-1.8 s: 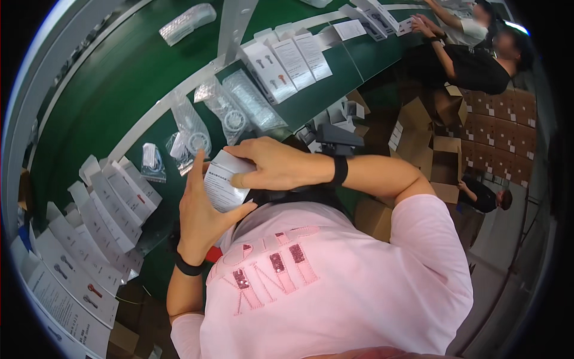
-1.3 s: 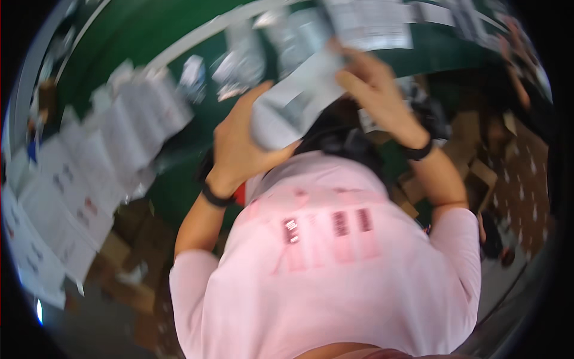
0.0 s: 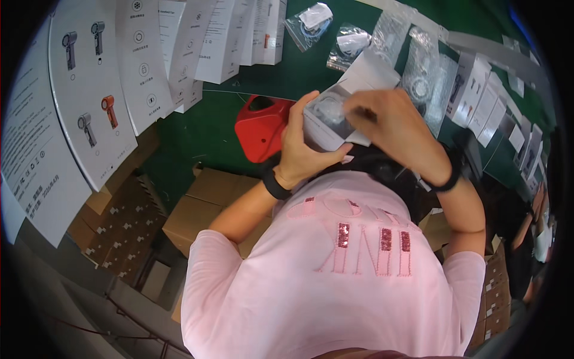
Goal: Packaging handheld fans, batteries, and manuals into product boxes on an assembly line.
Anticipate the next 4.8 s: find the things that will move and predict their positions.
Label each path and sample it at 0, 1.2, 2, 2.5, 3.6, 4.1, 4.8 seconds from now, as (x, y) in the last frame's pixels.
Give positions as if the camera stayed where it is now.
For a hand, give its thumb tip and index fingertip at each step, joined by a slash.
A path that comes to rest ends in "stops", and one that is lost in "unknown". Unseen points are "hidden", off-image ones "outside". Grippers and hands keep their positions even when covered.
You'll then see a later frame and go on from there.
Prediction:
white fan product box: (334, 121) (359, 132) (391, 142) (408, 163) (407, 164) (420, 172) (499, 166)
clear bag of accessories: (348, 48) (364, 103) hidden hidden hidden hidden hidden
left hand: (348, 150)/(315, 92) (337, 68)/(383, 89) (400, 134)/(397, 77) (410, 200)/(431, 106) (422, 170)/(436, 111) (443, 170)/(459, 134) (380, 73)/(358, 36)
right hand: (359, 117)/(355, 110) (385, 77)/(379, 66) (388, 214)/(407, 172) (410, 253)/(429, 209) (454, 172)/(451, 148) (448, 213)/(471, 155) (509, 175)/(514, 190)

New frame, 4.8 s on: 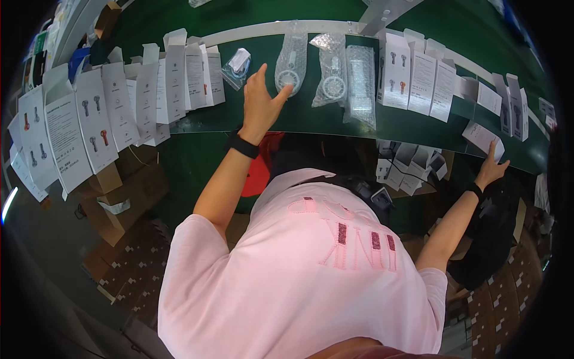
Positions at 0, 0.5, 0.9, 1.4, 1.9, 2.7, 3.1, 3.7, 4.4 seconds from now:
white fan product box: (395, 72) (397, 80) (397, 100) (287, 106) (236, 101) (265, 114) (264, 97) stops
bubble-wrapped handheld fan: (291, 61) (291, 61) (291, 61) (291, 61) (287, 63) (308, 78) (306, 71) (294, 69) (294, 69)
bubble-wrapped handheld fan: hidden hidden hidden hidden hidden outside outside outside (246, 115)
bubble-wrapped handheld fan: hidden hidden hidden hidden hidden outside outside outside (369, 63)
left hand: (289, 89)/(263, 66) (388, 130)/(369, 85) (410, 126)/(376, 69) (281, 124)/(272, 79) (254, 126)/(228, 91) (278, 102)/(280, 101) (280, 70)/(261, 46) (258, 5)/outside (244, 132)/(277, 95)
right hand: (494, 143)/(508, 158) (395, 55)/(394, 41) (398, 124)/(400, 112) (314, 127)/(309, 108) (282, 52)/(301, 35) (328, 69)/(337, 45) (319, 62)/(323, 51) outside (367, 77)/(390, 58)

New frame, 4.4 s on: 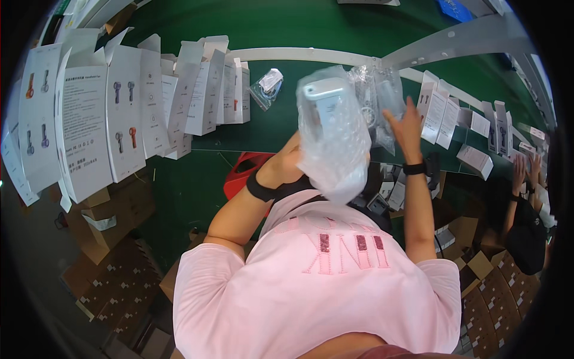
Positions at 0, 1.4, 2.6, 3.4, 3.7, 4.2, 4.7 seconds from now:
white fan product box: (314, 120) (314, 120) (314, 120) (314, 120) (312, 129) (310, 142) (311, 147)
bubble-wrapped handheld fan: (333, 135) (350, 181) (342, 187) (394, 160) (391, 104) (421, 118) (372, 68)
left hand: (324, 151)/(346, 121) (324, 171)/(371, 168) (368, 217)/(375, 180) (323, 123)/(307, 115) (327, 110)/(294, 90) (295, 161)/(282, 101) (310, 116)/(321, 123)
right hand: (390, 109)/(410, 95) (371, 189)/(387, 148) (369, 222)/(377, 215) (420, 119)/(412, 112) (430, 83)/(422, 78) (498, 89)/(471, 75) (343, 31)/(341, 17)

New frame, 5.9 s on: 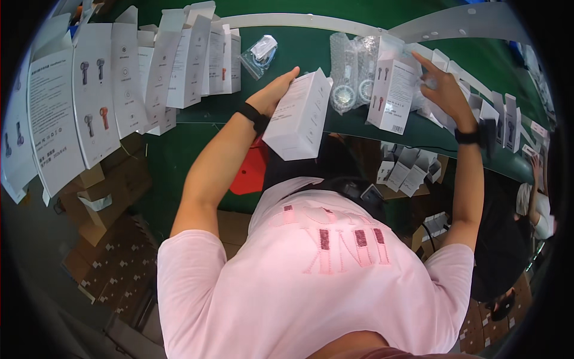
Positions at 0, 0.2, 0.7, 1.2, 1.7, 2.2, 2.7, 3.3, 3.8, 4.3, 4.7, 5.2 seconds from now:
white fan product box: (299, 117) (286, 132) (269, 180) (230, 161) (221, 146) (253, 162) (279, 177) (325, 163) (348, 167) (471, 153) (480, 154) (480, 154)
white fan product box: (393, 92) (390, 80) stops
bubble-wrapped handheld fan: (437, 109) (452, 128) (365, 80) (323, 139) (227, 136) (266, 131) (336, 126) hidden hidden hidden hidden hidden
bubble-wrapped handheld fan: hidden hidden hidden hidden hidden hidden hidden hidden (312, 47) (304, 49) (338, 68) (387, 134)
clear bag of accessories: hidden (303, 83) (303, 83) (303, 83) (311, 91) (313, 110) (329, 146) hidden hidden hidden hidden hidden
left hand: (296, 70)/(313, 86) (294, 87)/(312, 101) (314, 105)/(326, 92) (293, 120)/(295, 87) (193, 142)/(197, 113) (273, 95)/(293, 68) (304, 129)/(306, 72) (331, 162)/(334, 108) (346, 163)/(354, 124) (313, 73)/(284, 52) (328, 118)/(318, 73) (333, 185)/(348, 119)
right hand: (427, 87)/(415, 57) (445, 90)/(439, 69) (454, 15)/(431, 16) (334, 142)/(315, 116) (307, 88)/(300, 70) (319, 115)/(318, 96) (394, 139)/(362, 101) (370, 150)/(357, 111) (359, 181)/(364, 136) (481, 154)/(476, 151) (493, 129)/(505, 133) (412, 142)/(418, 138)

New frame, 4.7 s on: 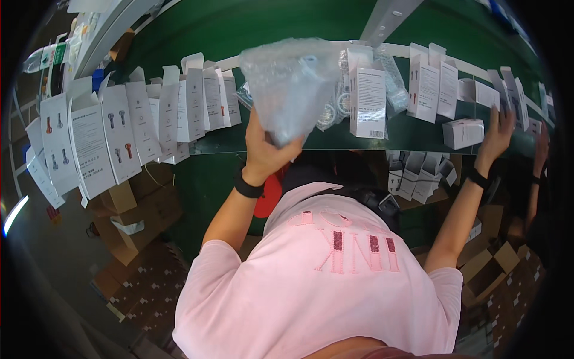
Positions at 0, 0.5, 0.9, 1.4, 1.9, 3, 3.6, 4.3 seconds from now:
white fan product box: (368, 101) (368, 101) (368, 101) (359, 101) (350, 119) (341, 170) (277, 139) (310, 147)
bubble-wrapped handheld fan: (289, 92) (268, 135) (364, 191) (440, 171) (400, 158) (352, 125) (268, 131) hidden
clear bag of accessories: hidden hidden hidden hidden hidden (365, 84) (365, 84) (296, 117)
left hand: (296, 135)/(278, 99) (289, 189)/(296, 132) (342, 211)/(366, 176) (376, 96)/(347, 72) (367, 86)/(367, 106) (336, 132)/(351, 133) (258, 132)/(265, 109) (290, 131)/(296, 92)
right hand: (490, 111)/(506, 112) (320, 138)/(292, 131) (411, 193)/(385, 134) (456, 138)/(448, 132) (382, 121)/(369, 121) (439, 45)/(408, 55) (356, 78)/(351, 67) (316, 111)/(316, 100)

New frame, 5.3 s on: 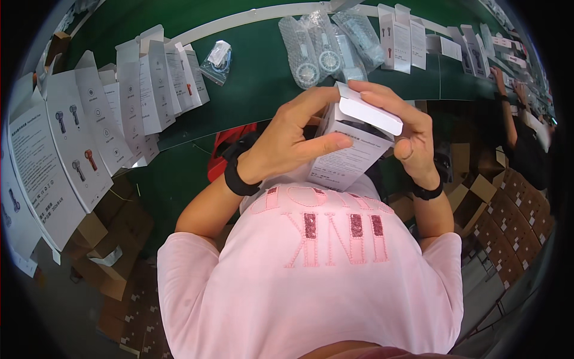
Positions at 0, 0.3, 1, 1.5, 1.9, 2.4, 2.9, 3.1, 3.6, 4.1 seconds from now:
white fan product box: (352, 144) (358, 146) (412, 127) (426, 78) (438, 78) stops
white fan product box: (396, 45) (396, 45) (396, 45) (379, 45) (428, 88) (299, 125) (266, 111) (264, 115) (273, 130) (281, 142)
white fan product box: (418, 46) (418, 46) (418, 46) (418, 46) (418, 46) (418, 46) (418, 46) (412, 45) (396, 50) (399, 37)
clear bag of accessories: hidden hidden hidden hidden (423, 83) (368, 65) (307, 55) (284, 53) stops
left hand: (347, 144)/(347, 99) (363, 148)/(356, 90) (428, 102)/(411, 72) (398, 47)/(373, 27) (420, 113)/(421, 60) (277, 81)/(303, 86) (258, 69)/(287, 85) (257, 75)/(286, 93) (247, 90)/(271, 92) (258, 117)/(273, 113)
right hand: (388, 136)/(365, 92) (393, 137)/(376, 113) (435, 113)/(432, 98) (441, 77)/(454, 73) (445, 105)/(451, 68) (316, 105)/(312, 101) (392, 44)/(408, 36) (408, 24)/(430, 21) (385, 36)/(397, 26) (361, 29)/(358, 24)

